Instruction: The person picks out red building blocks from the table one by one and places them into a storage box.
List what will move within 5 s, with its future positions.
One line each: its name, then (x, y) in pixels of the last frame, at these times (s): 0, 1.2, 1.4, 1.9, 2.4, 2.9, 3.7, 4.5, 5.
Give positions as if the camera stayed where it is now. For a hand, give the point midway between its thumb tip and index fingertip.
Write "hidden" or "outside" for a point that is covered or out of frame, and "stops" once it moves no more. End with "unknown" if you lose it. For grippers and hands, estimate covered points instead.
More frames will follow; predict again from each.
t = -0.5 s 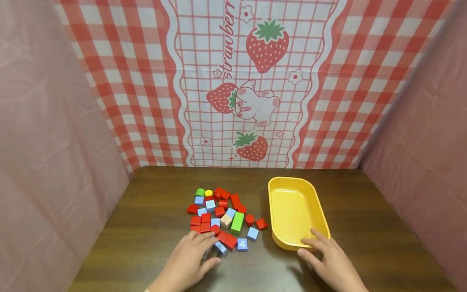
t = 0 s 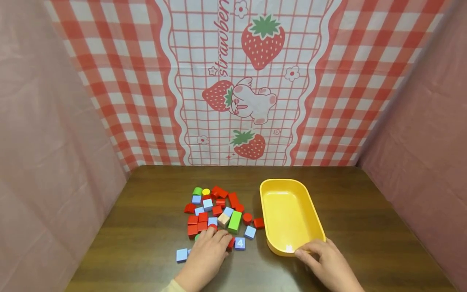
red cube block: (231, 243) (289, 237) (288, 239) (284, 241) (284, 241) (283, 241) (284, 246) stops
flat red square block: (258, 223) (258, 223) (258, 223) (258, 223) (258, 223) (258, 223) (258, 223) (259, 230) (258, 257)
left hand: (236, 245) (295, 235) (296, 237) (294, 237) (294, 238) (294, 238) (254, 224) (265, 242) (263, 252)

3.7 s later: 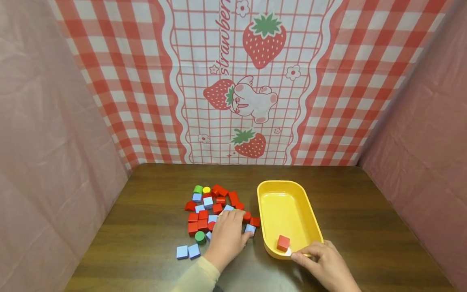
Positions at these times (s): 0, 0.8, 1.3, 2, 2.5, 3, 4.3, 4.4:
flat red square block: (255, 221) (259, 228) (258, 255) (287, 227) (284, 231) (280, 236) (261, 236) (261, 236)
red cylinder block: (247, 217) (247, 217) (247, 217) (247, 217) (247, 217) (247, 217) (251, 214) (252, 205)
left hand: (254, 222) (265, 240) (263, 250) (290, 226) (279, 223) (279, 231) (257, 216) (261, 207)

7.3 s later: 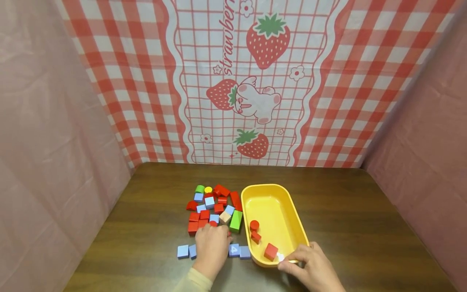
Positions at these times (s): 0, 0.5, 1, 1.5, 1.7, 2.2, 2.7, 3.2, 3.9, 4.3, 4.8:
red square block: hidden (242, 230) (259, 247) hidden hidden hidden (259, 254) stops
red cylinder block: (213, 224) (213, 224) (213, 224) (213, 224) (213, 224) (213, 224) (217, 229) (221, 233) (233, 225) hidden hidden
left hand: (235, 236) (252, 229) (268, 247) (269, 252) (269, 252) (269, 253) (237, 223) (230, 234) (244, 223) (274, 248) (275, 255)

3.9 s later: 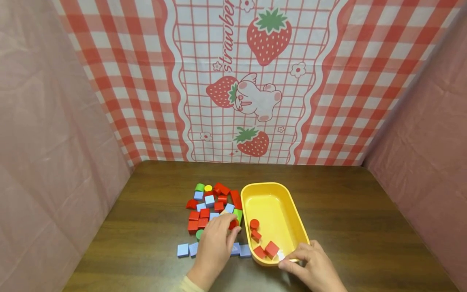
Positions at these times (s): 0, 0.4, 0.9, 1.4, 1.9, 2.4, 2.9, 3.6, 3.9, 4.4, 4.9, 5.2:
red cylinder block: (233, 224) hidden hidden hidden hidden hidden (263, 250) stops
red cube block: (203, 223) (203, 223) (203, 223) (203, 223) (203, 223) (203, 223) (208, 230) (216, 239) (218, 238) (218, 237) (218, 236) (245, 224)
left hand: (244, 222) (274, 248) (276, 254) (281, 256) (278, 259) (282, 260) (231, 227) (228, 238) (228, 240) (230, 236) (228, 234) (256, 231)

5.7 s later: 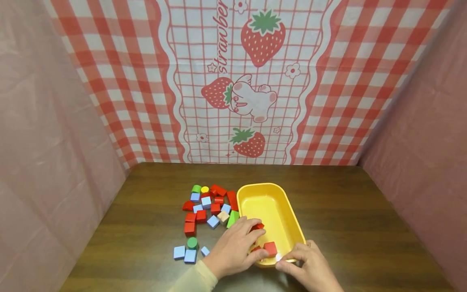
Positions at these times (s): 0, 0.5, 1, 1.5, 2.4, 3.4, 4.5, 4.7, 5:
red cube block: (259, 228) (264, 236) stops
red cube block: (190, 229) (190, 229) (190, 229) (195, 226) (205, 222) (257, 212) hidden hidden (247, 215)
left hand: (271, 241) (272, 241) (239, 235) (213, 240) (212, 221) (262, 215) (260, 219) (260, 216) (253, 208)

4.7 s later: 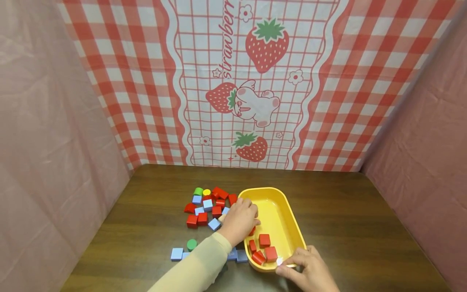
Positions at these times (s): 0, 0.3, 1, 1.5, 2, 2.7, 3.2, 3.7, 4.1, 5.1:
red cube block: (191, 221) (191, 221) (199, 216) (206, 212) (264, 220) (263, 225) (261, 227) stops
left hand: (261, 220) (254, 211) (204, 223) (216, 213) (271, 220) (270, 225) (269, 227) (269, 224) (240, 200) (223, 206)

